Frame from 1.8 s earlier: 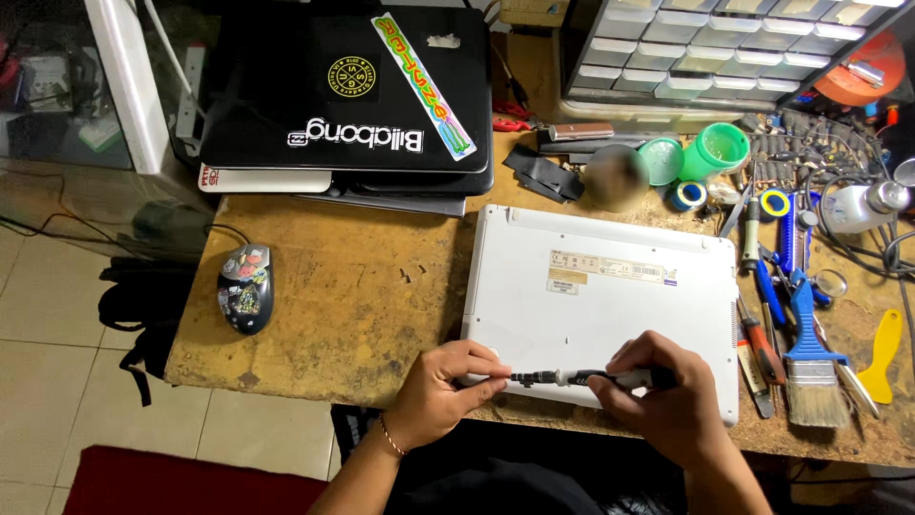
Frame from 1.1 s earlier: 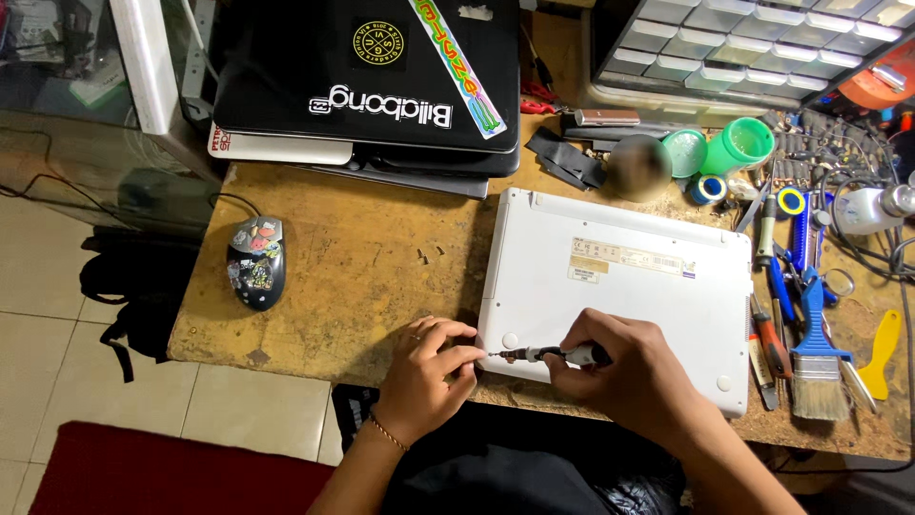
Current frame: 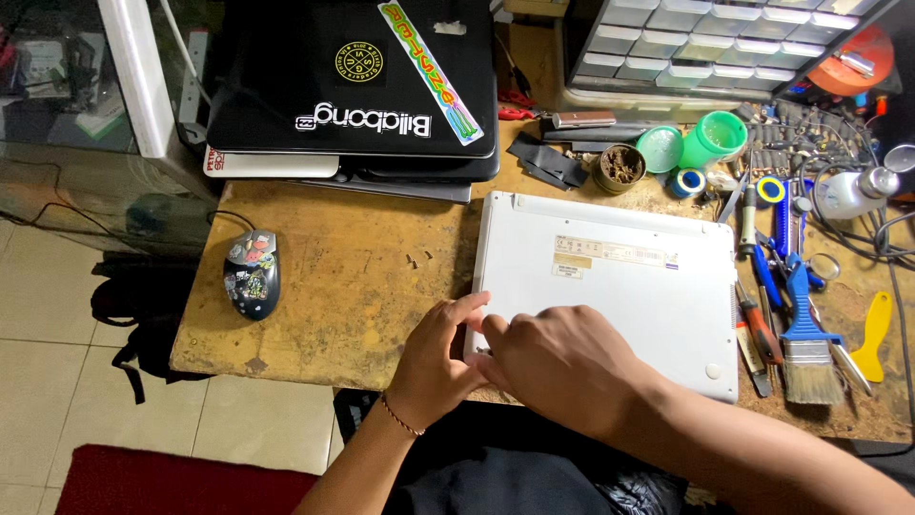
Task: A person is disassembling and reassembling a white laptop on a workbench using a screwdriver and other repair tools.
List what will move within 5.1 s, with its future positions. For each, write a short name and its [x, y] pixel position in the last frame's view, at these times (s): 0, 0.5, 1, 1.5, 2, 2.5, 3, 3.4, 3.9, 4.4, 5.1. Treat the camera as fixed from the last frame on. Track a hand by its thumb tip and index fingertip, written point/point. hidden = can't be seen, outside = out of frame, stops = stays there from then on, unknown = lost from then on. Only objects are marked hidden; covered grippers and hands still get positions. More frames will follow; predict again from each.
black and silver precision screwdriver: [489, 351] hidden hidden hidden hidden hidden hidden hidden [489, 346] [548, 348] [637, 352]
left hand: [498, 367]/[485, 298] [489, 369]/[473, 280] [491, 374]/[472, 279] [492, 355]/[483, 288] [470, 349]/[489, 294] [491, 370]/[494, 288] [504, 373]/[488, 279] [483, 364]/[474, 284] [406, 270]/[410, 245] [415, 263]/[414, 266] [519, 335]/[525, 342]
right hand: [480, 360]/[496, 330] [487, 341]/[490, 319] [479, 361]/[491, 311] [467, 361]/[478, 315] [481, 367]/[489, 308] [474, 354]/[498, 310] [493, 357]/[496, 314] [481, 341]/[486, 306] [485, 352]/[505, 331] [476, 357]/[510, 340] [640, 351]/[682, 351]

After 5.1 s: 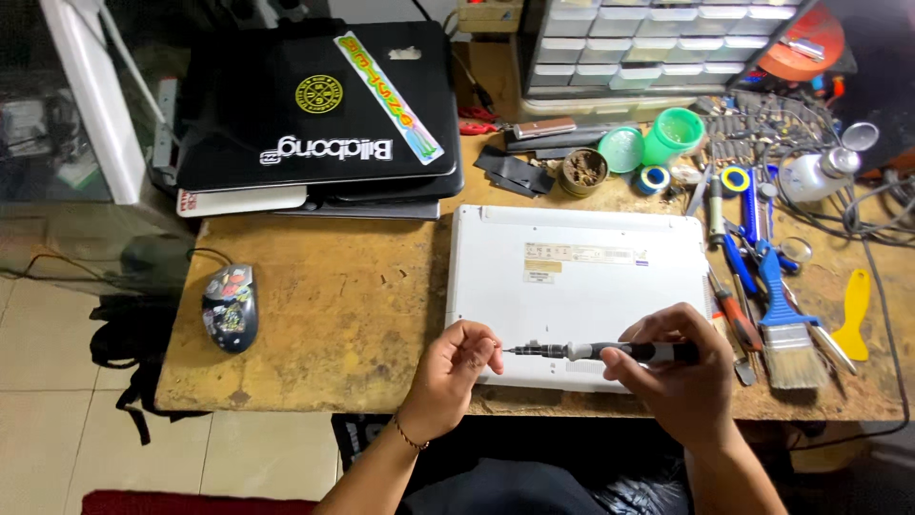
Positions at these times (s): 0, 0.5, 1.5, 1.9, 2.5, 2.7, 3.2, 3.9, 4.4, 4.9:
black and silver precision screwdriver: [600, 351] [637, 364] [813, 415] [811, 408] [811, 405] [809, 406] [810, 405] [801, 400] stops
tiny screw: [502, 351] [541, 355] [735, 384] [736, 379] [720, 379] hidden hidden hidden hidden hidden
left hand: [487, 344]/[496, 350] [534, 355]/[538, 358] [664, 407]/[693, 378] [661, 402]/[701, 380] [685, 394]/[696, 372] [695, 391]/[700, 378] [700, 384]/[701, 380] [700, 389]/[700, 375] [699, 387]/[703, 381] [703, 383]/[704, 382]
right hand: [603, 350]/[643, 347] [643, 365]/[685, 368] [800, 417]/[840, 425] [801, 405]/[833, 409] [797, 401]/[828, 407] [796, 401]/[830, 407] [794, 399]/[828, 404] [792, 398]/[823, 401] stops

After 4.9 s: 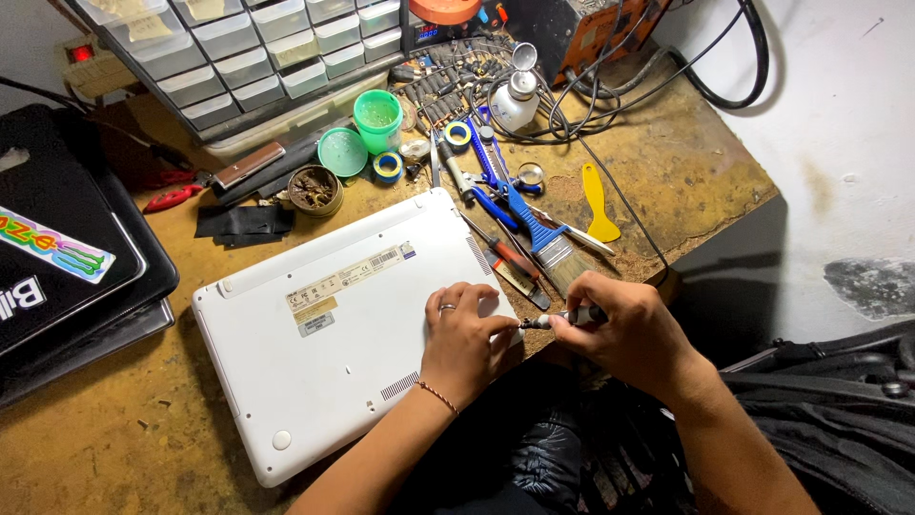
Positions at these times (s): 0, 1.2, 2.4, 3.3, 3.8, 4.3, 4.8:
black and silver precision screwdriver: [562, 319] [550, 324] [529, 325] [559, 313] [504, 318] [448, 364] [448, 399]
tiny screw: hidden hidden hidden hidden [154, 404] [237, 422] [351, 447]
left hand: [511, 332]/[511, 330] [530, 350]/[536, 278] [545, 331]/[546, 239] [373, 382]/[371, 342] [147, 432]/[150, 411] [253, 438]/[257, 435] [358, 454]/[330, 458]
right hand: [556, 319]/[572, 312] [543, 323]/[564, 311] [536, 307]/[559, 292] [539, 329]/[580, 307] [512, 317]/[523, 304] [467, 374]/[477, 354] [452, 403]/[488, 380]

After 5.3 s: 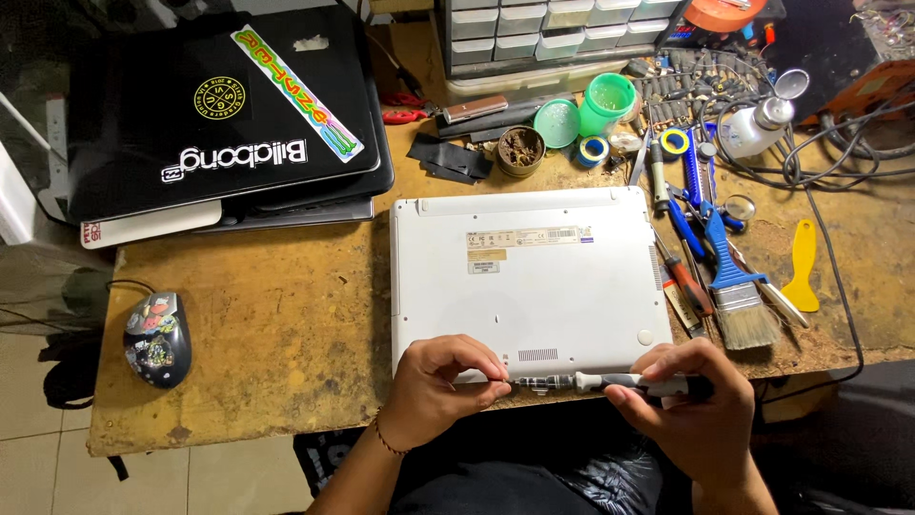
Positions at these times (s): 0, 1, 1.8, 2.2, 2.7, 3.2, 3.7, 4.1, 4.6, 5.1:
black and silver precision screwdriver: [603, 381] [573, 375] [562, 370] [543, 363] [518, 367] [519, 363] stops
left hand: [508, 391]/[498, 380] [490, 379]/[491, 379] [495, 380]/[501, 368] [522, 394]/[502, 352] [537, 386]/[502, 347] [542, 387]/[505, 334] [524, 379]/[506, 315] [464, 337]/[465, 281] [351, 278]/[353, 276] [469, 349]/[468, 351]
right hand: [609, 387]/[658, 382] [572, 388]/[607, 382] [553, 383]/[587, 378] [543, 383]/[568, 364] [520, 363]/[547, 351] [528, 369]/[542, 345] [518, 368]/[532, 331] [525, 371]/[558, 350] [522, 369]/[558, 349] [521, 371]/[553, 355]

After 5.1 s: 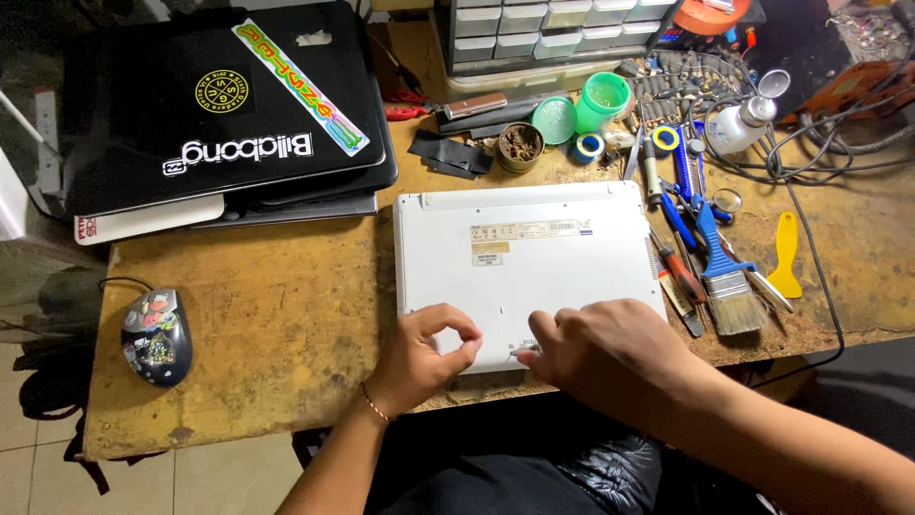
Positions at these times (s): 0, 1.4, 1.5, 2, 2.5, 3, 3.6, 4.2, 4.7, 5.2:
black and silver precision screwdriver: [530, 351] [529, 354] [529, 353] [584, 336] [610, 353] [633, 358] [677, 370] [651, 354] [641, 351] [605, 352]
tiny screw: hidden [478, 327] [480, 327] [486, 335] [513, 353] [536, 358] [570, 364] [578, 349] [582, 351] hidden
left hand: [476, 342]/[476, 343] [478, 333]/[477, 328] [479, 333]/[478, 328] [482, 342]/[479, 341] [511, 360]/[500, 353] [528, 366]/[530, 362] [565, 379]/[568, 362] [561, 364]/[564, 353] [564, 367]/[571, 353] [598, 366]/[613, 297]
right hand: [528, 362]/[559, 345] [529, 366]/[545, 344] [526, 366]/[552, 346] [586, 353]/[610, 340] [614, 367]/[635, 353] [636, 373]/[659, 359] [660, 391]/[691, 380] [644, 367]/[665, 362] [634, 364]/[658, 359] [592, 348]/[627, 335]

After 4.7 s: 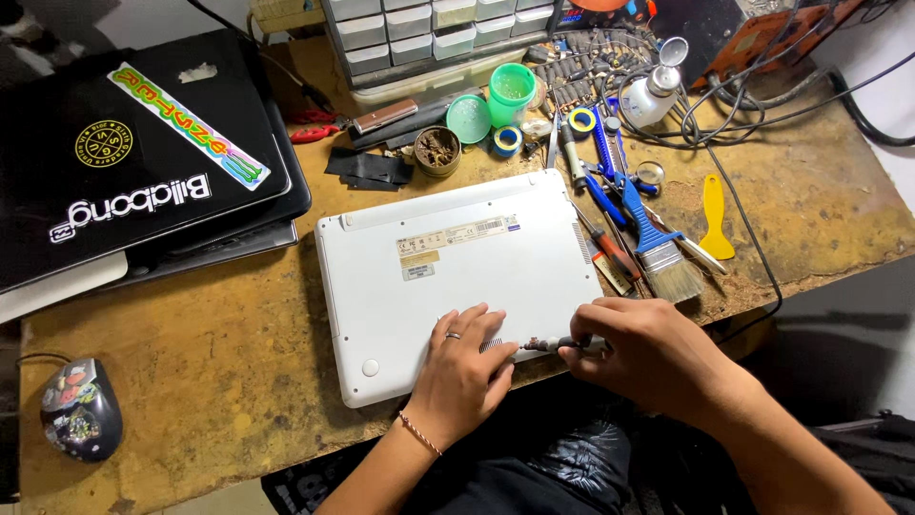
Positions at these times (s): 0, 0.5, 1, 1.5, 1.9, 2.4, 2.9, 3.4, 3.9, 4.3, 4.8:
white laptop: [457, 283] [457, 283] [457, 283] [457, 283] [457, 283] [457, 283] [457, 285] [448, 300] [459, 293] [470, 286] [468, 334]
black and silver precision screwdriver: [563, 343] [528, 349] [530, 340] [532, 339] [534, 338] [538, 350] [655, 294] [722, 251] [706, 241] stops
left hand: [507, 365]/[512, 350] [535, 361]/[533, 292] [529, 345]/[535, 278] [525, 341]/[534, 269] [533, 353]/[531, 261] [470, 351]/[452, 280] [400, 371]/[322, 308] [429, 403]/[382, 327] unknown
right hand: [566, 355]/[588, 346] [523, 346]/[555, 327] [532, 346]/[547, 314] [535, 333]/[555, 317] [538, 345]/[550, 303] [537, 354]/[553, 336] [652, 307]/[659, 288] [725, 260]/[737, 258] [706, 254]/[718, 250] [495, 371]/[489, 322] [480, 412]/[439, 377]

